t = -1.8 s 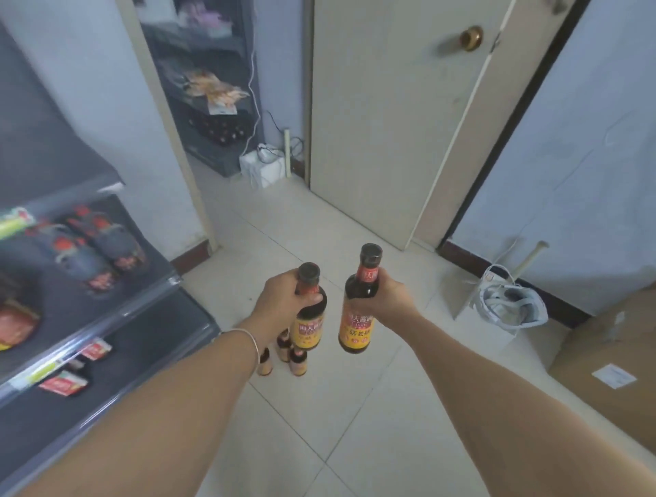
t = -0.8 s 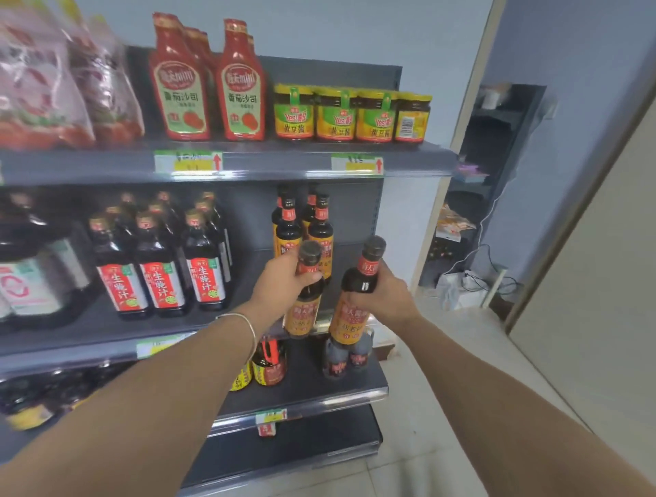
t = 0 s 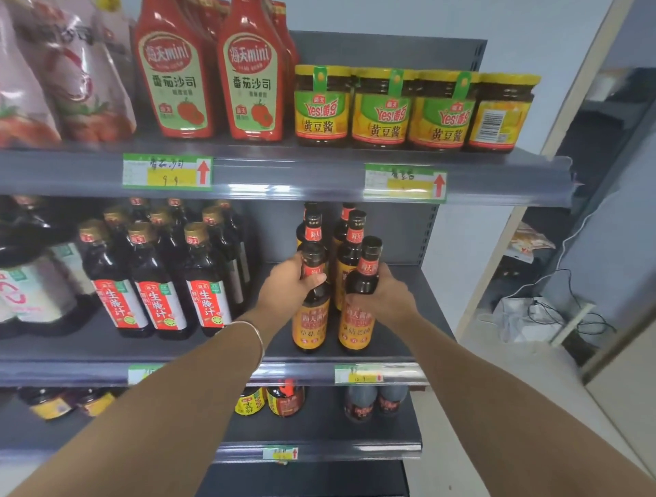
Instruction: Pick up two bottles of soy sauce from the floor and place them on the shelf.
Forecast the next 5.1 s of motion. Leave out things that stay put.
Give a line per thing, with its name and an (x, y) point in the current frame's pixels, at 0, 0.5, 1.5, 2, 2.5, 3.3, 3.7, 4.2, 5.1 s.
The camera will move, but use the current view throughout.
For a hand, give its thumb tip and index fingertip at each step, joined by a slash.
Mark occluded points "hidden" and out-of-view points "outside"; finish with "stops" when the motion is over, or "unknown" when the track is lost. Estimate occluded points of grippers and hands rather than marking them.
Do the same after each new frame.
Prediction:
left hand: (323, 275)/(316, 263) (317, 266)/(310, 253) (325, 299)/(306, 261) (323, 299)/(296, 253) (370, 390)/(370, 365) outside outside outside outside
right hand: (346, 299)/(364, 275) (340, 296)/(361, 270) (348, 325)/(364, 296) (344, 326)/(365, 295) (406, 402)/(415, 376) outside outside outside outside

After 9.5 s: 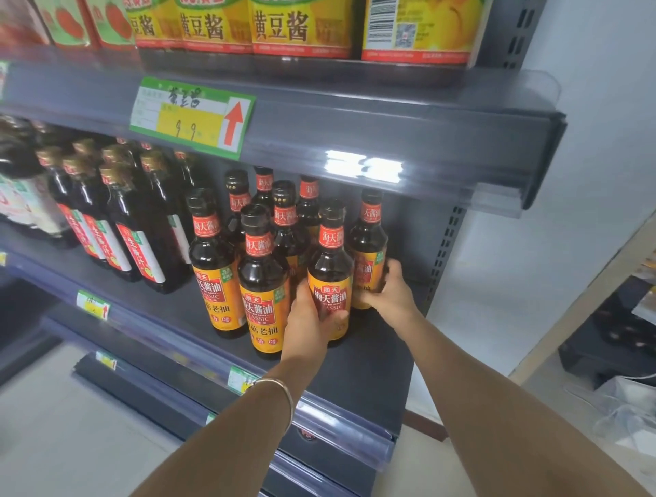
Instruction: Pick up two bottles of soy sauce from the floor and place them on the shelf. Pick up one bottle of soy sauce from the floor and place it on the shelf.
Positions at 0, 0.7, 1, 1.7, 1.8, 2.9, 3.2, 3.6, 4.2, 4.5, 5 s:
dark soy sauce bottle with yellow label: (330, 277) (330, 274) (335, 270) (344, 271) (344, 270) hidden hidden hidden hidden (364, 241) (364, 241)
left hand: (343, 311)/(316, 274) (345, 309)/(316, 273) (348, 306)/(320, 271) (348, 318)/(318, 278) (341, 329)/(313, 292) outside outside outside outside outside unknown
right hand: (349, 292)/(376, 263) (371, 284)/(387, 263) (331, 325)/(340, 295) (327, 323)/(355, 297) (328, 331)/(359, 298) outside outside outside outside outside outside

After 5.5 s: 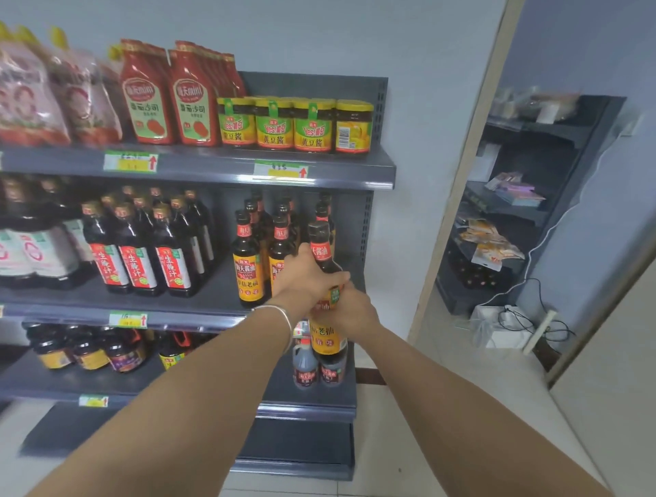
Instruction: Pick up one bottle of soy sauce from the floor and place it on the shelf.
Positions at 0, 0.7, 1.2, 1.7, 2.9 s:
dark soy sauce bottle with yellow label: (323, 220) (323, 220) (323, 220) (323, 220) (322, 249)
dark soy sauce bottle with yellow label: (327, 297) (320, 261) (320, 264) (316, 265) (319, 258)
left hand: (349, 273)/(318, 258) (307, 258)/(312, 239) (323, 265)/(311, 242) (322, 259)/(310, 243) (326, 257)/(311, 242)
right hand: (303, 312)/(330, 288) (305, 283)/(319, 260) (308, 284)/(313, 258) (314, 289)/(321, 277) (322, 242)/(319, 225)

